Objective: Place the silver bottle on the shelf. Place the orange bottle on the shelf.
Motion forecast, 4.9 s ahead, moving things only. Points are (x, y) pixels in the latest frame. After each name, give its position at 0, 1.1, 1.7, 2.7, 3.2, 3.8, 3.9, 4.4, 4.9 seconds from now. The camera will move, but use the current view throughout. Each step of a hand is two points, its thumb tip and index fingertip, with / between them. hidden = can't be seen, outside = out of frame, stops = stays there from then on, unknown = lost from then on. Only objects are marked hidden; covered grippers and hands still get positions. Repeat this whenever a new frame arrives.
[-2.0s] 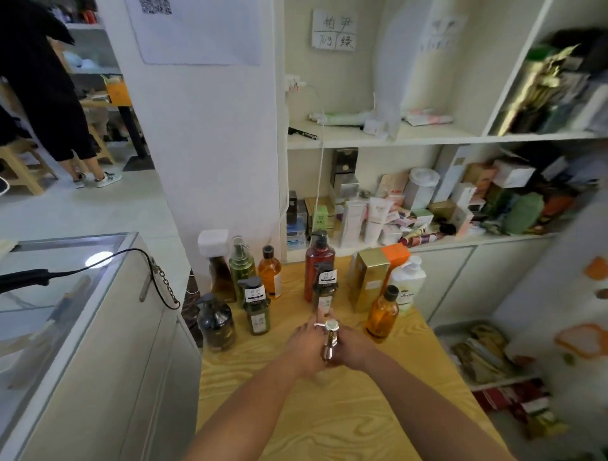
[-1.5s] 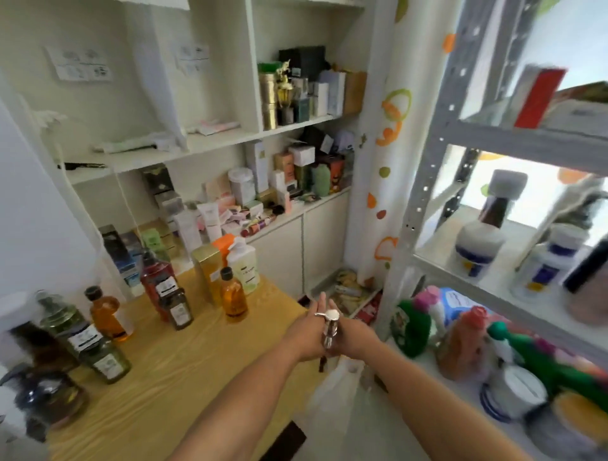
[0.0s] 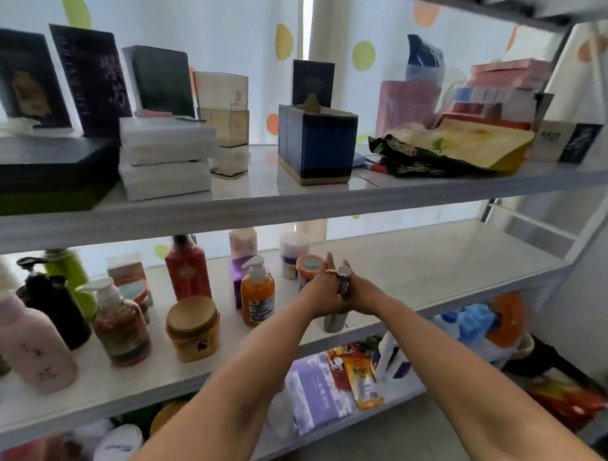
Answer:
silver pump bottle: (337, 302) (323, 286) (321, 292) stops
left hand: (348, 294)/(345, 257) (329, 296)/(310, 260) (334, 333)/(299, 294) outside unknown
right hand: (332, 309)/(343, 259) (324, 293)/(313, 268) (335, 344)/(337, 299) outside unknown

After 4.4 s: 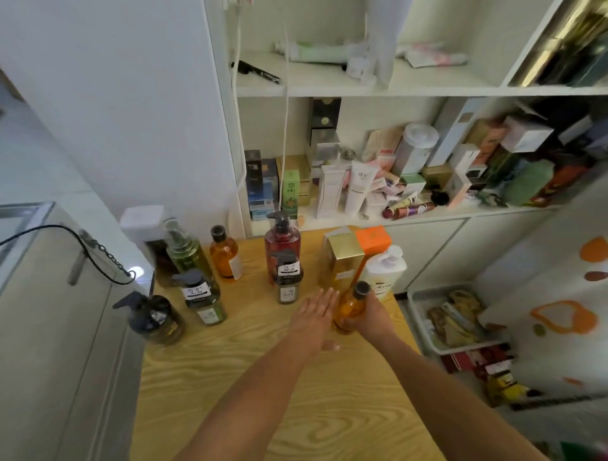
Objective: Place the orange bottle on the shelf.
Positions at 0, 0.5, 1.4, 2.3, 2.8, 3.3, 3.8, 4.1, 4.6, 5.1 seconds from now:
orange bottle with black cap: (351, 308) (377, 324) hidden hidden hidden hidden hidden hidden hidden hidden
left hand: (338, 343)/(334, 287) (372, 352)/(369, 304) unknown
right hand: (336, 322)/(353, 293) (367, 337)/(380, 308) unknown

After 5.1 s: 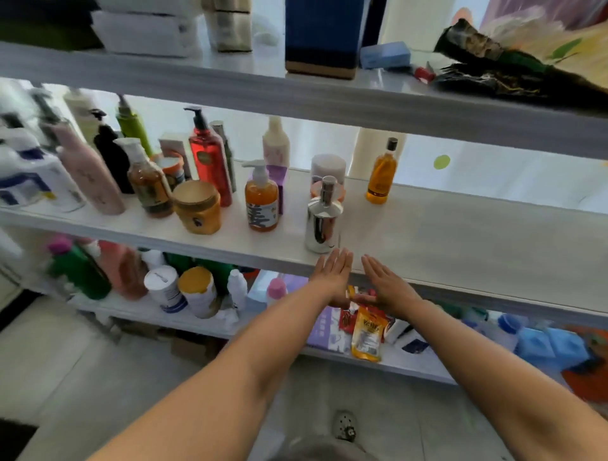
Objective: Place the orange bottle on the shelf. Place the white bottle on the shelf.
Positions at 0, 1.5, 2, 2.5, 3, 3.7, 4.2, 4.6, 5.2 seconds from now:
white pump bottle with green label: hidden outside outside outside outside outside outside (167, 299) (365, 277)
left hand: (348, 300)/(349, 250) outside outside outside outside outside outside (124, 281)/(149, 264) (355, 261)/(356, 256)
right hand: (348, 296)/(363, 252) outside outside outside outside outside outside (115, 320)/(153, 301) (357, 285)/(367, 274)

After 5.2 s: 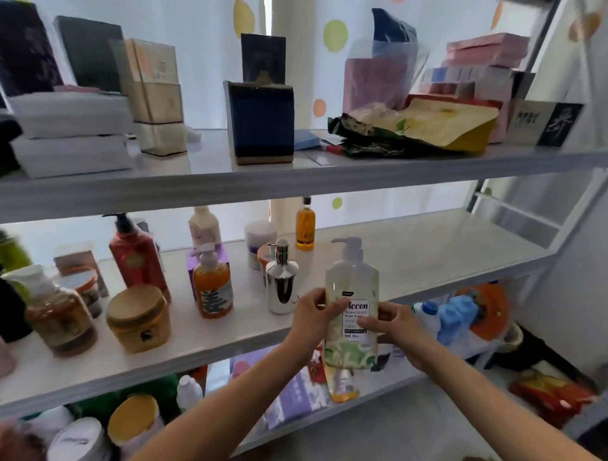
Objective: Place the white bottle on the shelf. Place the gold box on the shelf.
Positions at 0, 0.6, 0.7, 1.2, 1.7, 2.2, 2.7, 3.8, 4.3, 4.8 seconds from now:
white pump bottle with green label: (351, 311) (332, 246) (327, 242) (316, 230) stops
left hand: (346, 299)/(342, 295) (332, 241)/(319, 235) (327, 238)/(314, 233) (319, 227)/(305, 219) (340, 271)/(305, 247) (339, 329)/(320, 286) outside/(118, 445) unknown
right hand: (356, 319)/(357, 306) (337, 256)/(336, 249) (332, 253)/(331, 245) (319, 239)/(320, 231) (336, 275)/(333, 244) (349, 329)/(343, 282) outside/(157, 415) unknown

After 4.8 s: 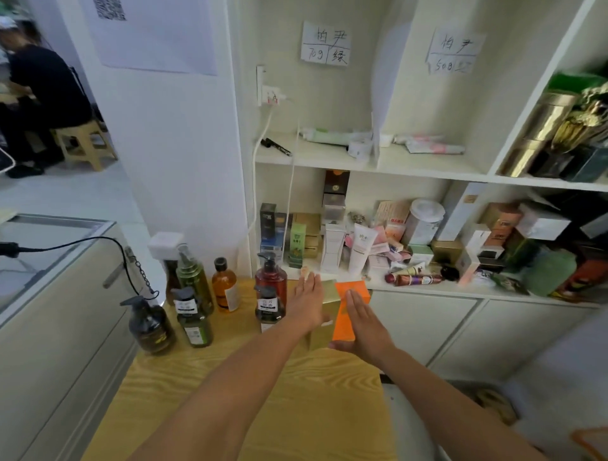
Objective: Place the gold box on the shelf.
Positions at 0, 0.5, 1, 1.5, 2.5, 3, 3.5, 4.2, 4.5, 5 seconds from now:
tall gold box: (325, 316) (322, 330) (324, 372) outside hidden hidden hidden hidden hidden hidden
left hand: (331, 315)/(316, 269) (328, 327)/(320, 295) (320, 347)/(325, 314) outside unknown
right hand: (326, 340)/(350, 287) (326, 339)/(349, 288) (306, 413)/(323, 375) outside unknown

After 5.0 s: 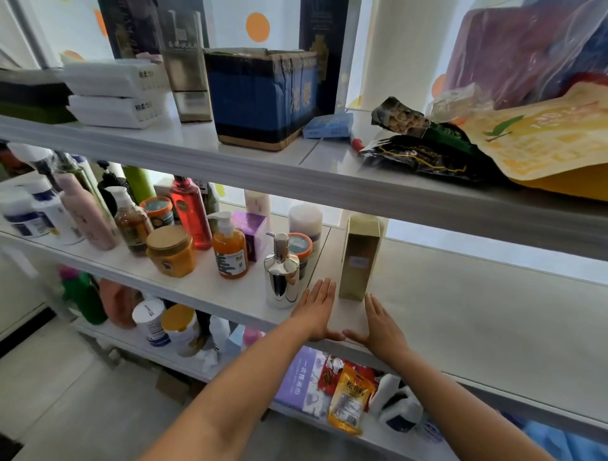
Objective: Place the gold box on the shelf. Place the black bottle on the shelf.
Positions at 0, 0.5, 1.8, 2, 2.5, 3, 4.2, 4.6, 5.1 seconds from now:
left hand: (344, 334)/(332, 279) (230, 387)/(229, 316) outside outside outside outside outside outside outside
right hand: (338, 330)/(364, 287) (211, 395)/(260, 317) outside outside outside outside outside outside outside

